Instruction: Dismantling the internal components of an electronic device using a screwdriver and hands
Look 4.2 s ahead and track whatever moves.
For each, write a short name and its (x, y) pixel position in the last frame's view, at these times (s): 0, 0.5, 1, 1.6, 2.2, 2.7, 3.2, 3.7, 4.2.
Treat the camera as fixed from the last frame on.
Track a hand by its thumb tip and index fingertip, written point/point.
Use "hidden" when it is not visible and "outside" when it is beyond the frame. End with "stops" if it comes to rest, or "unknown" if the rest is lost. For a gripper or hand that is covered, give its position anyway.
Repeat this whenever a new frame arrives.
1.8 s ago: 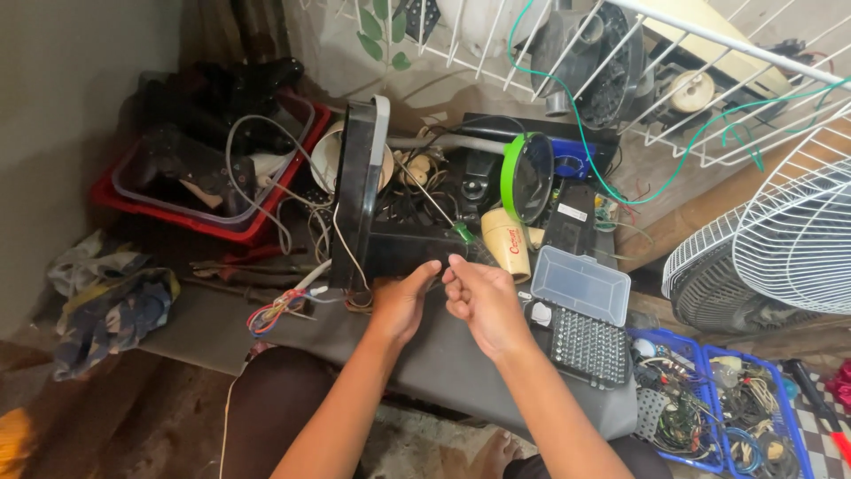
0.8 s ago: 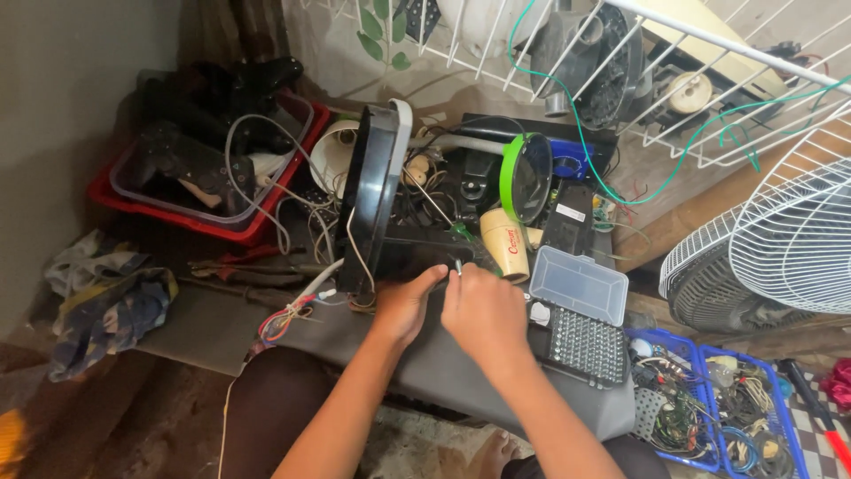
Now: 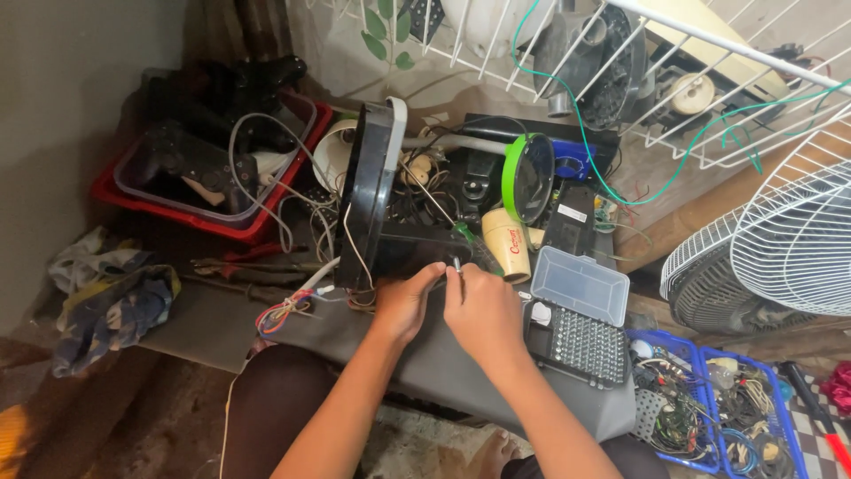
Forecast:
right hand: (455, 267)/(461, 297) (454, 261)/(438, 276) (454, 275)/(459, 300) (456, 267)/(465, 300) (453, 260)/(443, 280) (457, 254)/(438, 286) (452, 268)/(463, 303) (450, 261)/(444, 280) (453, 262)/(443, 279)

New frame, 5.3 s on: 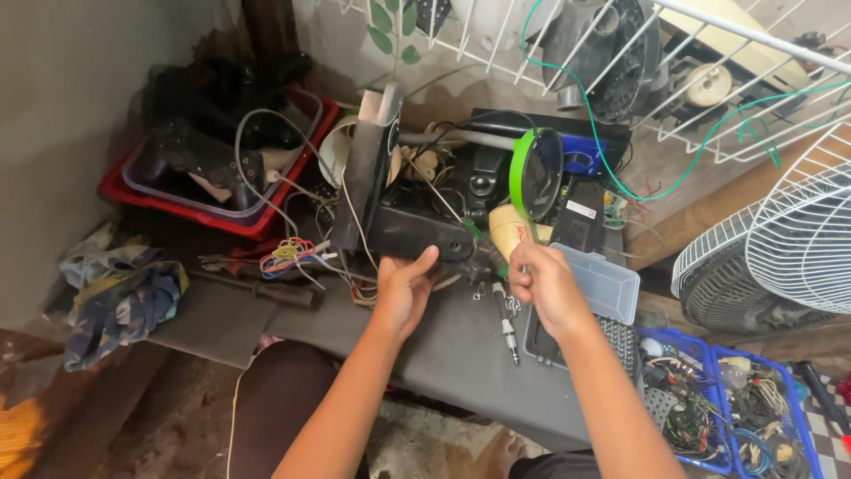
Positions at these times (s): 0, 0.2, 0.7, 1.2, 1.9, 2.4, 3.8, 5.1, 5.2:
black fan base with grey control panel: (375, 194) (374, 190) (378, 189) (387, 189) (365, 190) (358, 192) (380, 181) (371, 177) (373, 177)
long silver metal bolt: (524, 267) (516, 265) (501, 268) (506, 268) (498, 262) (496, 275) (523, 256) (527, 246) (530, 249)
black plastic hinge joint: (481, 253) (481, 254) (484, 253) (488, 257) (478, 259) (478, 257) (498, 241) (501, 224) (504, 226)
left hand: (446, 246)/(418, 220) (440, 243)/(410, 216) (437, 242)/(425, 224) (446, 229)/(428, 245) (429, 252)/(440, 220) (433, 240)/(437, 209) (421, 257)/(459, 208) (447, 201)/(457, 210) (452, 206)/(458, 212)
right hand: (516, 255)/(514, 267) (507, 266)/(502, 278) (467, 258)/(470, 263) (479, 262)/(480, 270) (463, 261)/(476, 259) (468, 272)/(489, 279) (489, 261)/(514, 234) (487, 239)/(489, 234) (492, 242)/(492, 238)

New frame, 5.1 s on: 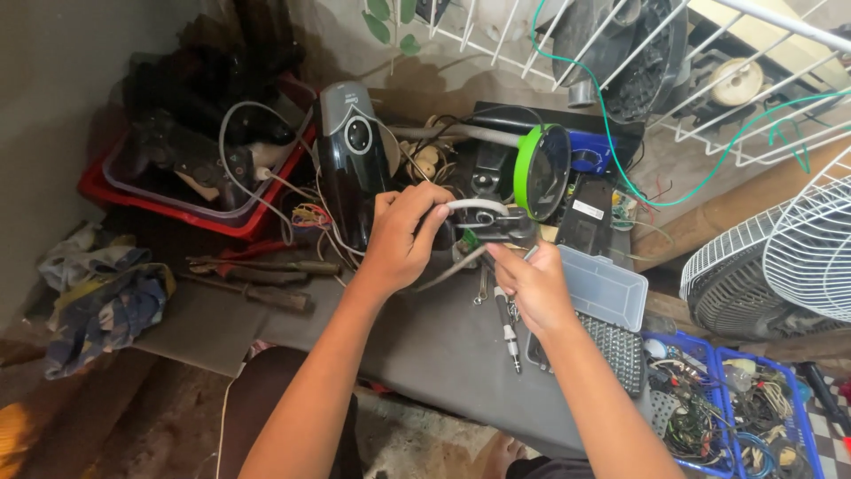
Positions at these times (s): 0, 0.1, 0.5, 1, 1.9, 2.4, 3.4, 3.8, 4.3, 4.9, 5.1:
black fan base with grey control panel: (362, 180) (364, 181) (365, 186) (352, 189) (351, 187) (349, 193) (355, 195) (352, 195) (355, 194) (352, 201) (355, 202)
long silver metal bolt: (531, 253) (533, 255) (534, 255) (527, 255) (512, 254) (543, 244) (538, 254) (532, 268) (534, 262) (497, 268) (506, 268)
black plastic hinge joint: (503, 229) (505, 231) (506, 232) (498, 240) (482, 238) (482, 235) (485, 236) (485, 243) (479, 235) (481, 234) (489, 233)
left hand: (445, 207)/(455, 216) (450, 212)/(457, 218) (464, 268)/(452, 194) (461, 260)/(427, 201) (461, 257)/(438, 204) (473, 247)/(463, 213) (466, 252)/(466, 225) (480, 275)/(477, 213) (478, 261)/(458, 195) (486, 258)/(487, 212) (490, 260)/(497, 220)
right hand: (488, 245)/(489, 239) (493, 248)/(493, 243) (500, 247)/(498, 250) (497, 256)/(497, 242) (484, 236)/(495, 228) (491, 242)/(507, 222) (504, 242)/(509, 231) (495, 252)/(507, 234) (483, 261)/(497, 210) (486, 255)/(490, 277) (483, 257)/(490, 279)

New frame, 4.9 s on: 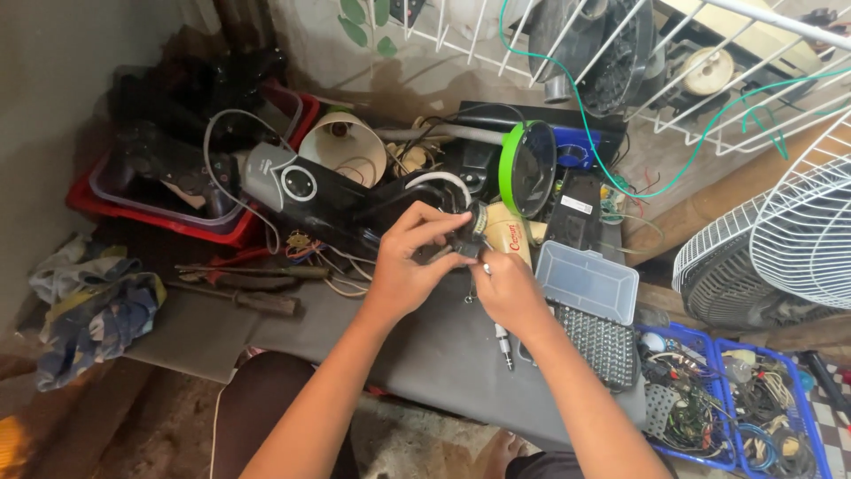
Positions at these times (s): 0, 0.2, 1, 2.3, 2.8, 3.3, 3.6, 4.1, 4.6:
black fan base with grey control panel: (335, 205) (337, 205) (336, 218) stops
long silver metal bolt: (485, 267) (494, 267) (533, 264) (497, 271) (453, 284) (448, 286) (463, 278) (565, 241) (552, 260)
black plastic hinge joint: (467, 234) (474, 232) (472, 233) (452, 239) (455, 238) (446, 231) stops
small metal washer: hidden hidden hidden (448, 232) (452, 235) (446, 232) (471, 236) (514, 244) (521, 248)
left hand: (471, 257)/(469, 211) (473, 259)/(478, 219) (456, 247)/(450, 197) (433, 258)/(470, 232) (467, 279)/(467, 203) (455, 265)/(470, 227) (460, 274)/(468, 221) (452, 261)/(459, 219) (447, 259)/(429, 251)
right hand: (474, 255)/(479, 277) (470, 257)/(478, 279) (500, 245)/(495, 255) (452, 261)/(478, 247) (422, 263)/(422, 245) (429, 253)/(424, 256) (430, 251)/(424, 252) (534, 219)/(518, 229) (520, 243)/(514, 254)

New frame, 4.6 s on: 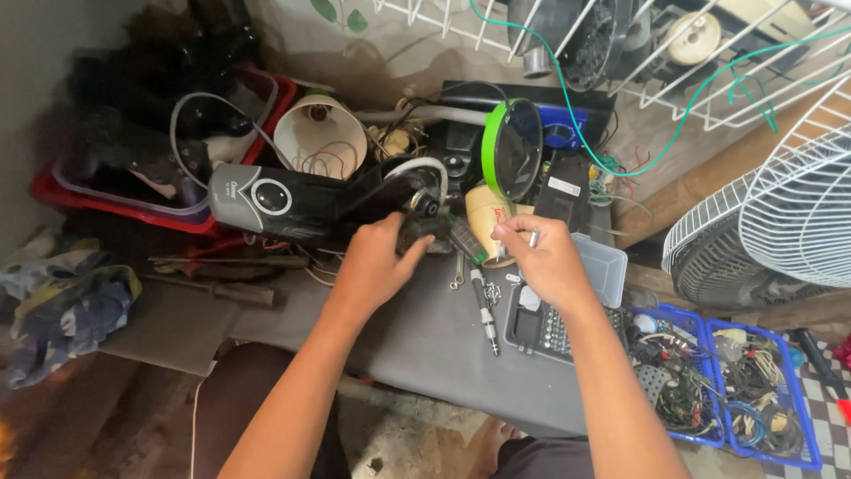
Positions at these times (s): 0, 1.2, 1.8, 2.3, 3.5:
long silver metal bolt: (533, 239) (454, 240) (458, 245) (461, 280) hidden
left hand: (426, 242)/(408, 234) (459, 263)/(460, 245) (460, 267)/(461, 246) (467, 296)/(467, 275) (430, 224)/(415, 222)
right hand: (501, 224)/(494, 234) (533, 251)/(529, 261) (494, 291)/(496, 279) (470, 276)/(470, 267) (440, 252)/(446, 209)

